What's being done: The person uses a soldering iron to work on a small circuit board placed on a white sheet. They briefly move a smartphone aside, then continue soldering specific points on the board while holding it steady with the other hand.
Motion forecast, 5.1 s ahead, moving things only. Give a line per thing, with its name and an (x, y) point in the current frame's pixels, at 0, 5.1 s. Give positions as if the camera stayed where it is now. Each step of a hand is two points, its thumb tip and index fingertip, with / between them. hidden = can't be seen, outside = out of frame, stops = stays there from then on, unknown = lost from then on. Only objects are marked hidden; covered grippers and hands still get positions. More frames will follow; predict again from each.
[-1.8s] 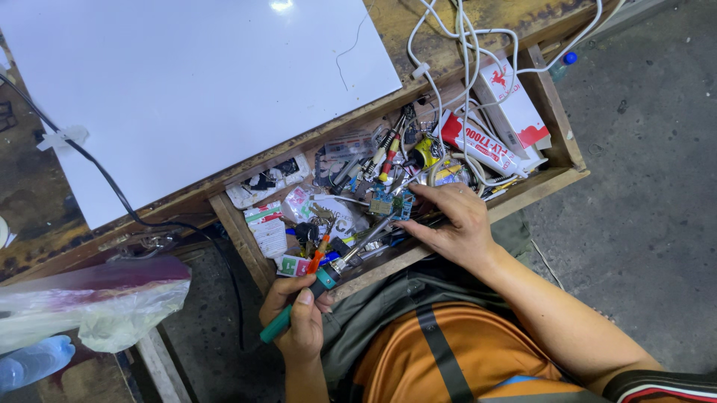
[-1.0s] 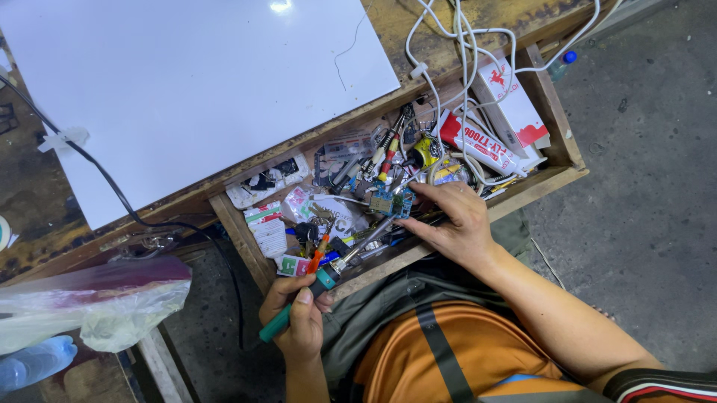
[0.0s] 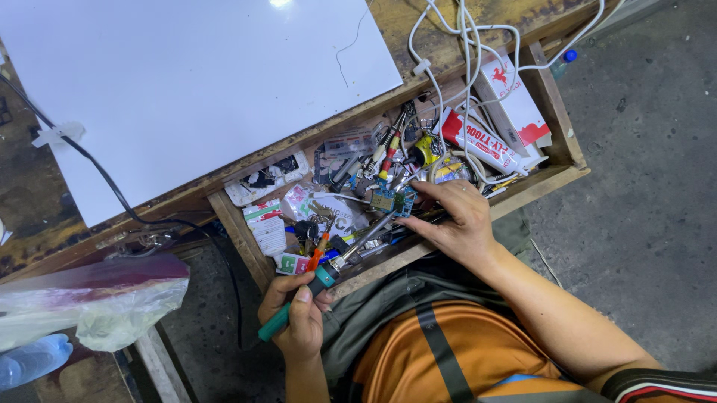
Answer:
teal-handled soldering iron: (325, 275) (194, 138)
small blue circuit board: (393, 200) (287, 87)
left hand: (302, 290)/(308, 278) (128, 140)/(156, 141)
right hand: (402, 222)/(418, 184) outside

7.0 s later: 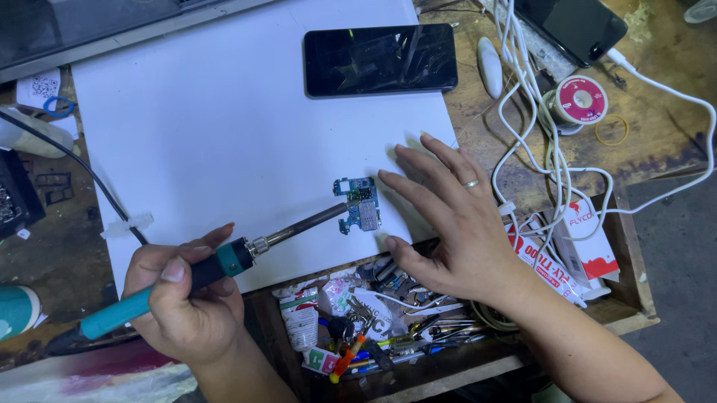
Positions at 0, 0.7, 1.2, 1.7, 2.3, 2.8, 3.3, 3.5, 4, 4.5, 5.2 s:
teal-handled soldering iron: (235, 257) (239, 245) (238, 243) (237, 245) (237, 248) (239, 244) (242, 243) stops
left hand: (169, 264)/(194, 264) (181, 253)/(203, 253) (182, 250)/(199, 250) (182, 248)/(201, 251) (182, 252)/(198, 252) (185, 247)/(201, 251) (188, 246)/(206, 251) stops
right hand: (387, 245)/(382, 174) (366, 237)/(372, 175) (367, 234)/(372, 176) (365, 233)/(372, 175) (365, 233)/(372, 176) (365, 233)/(372, 176) (371, 235)/(370, 176) stops

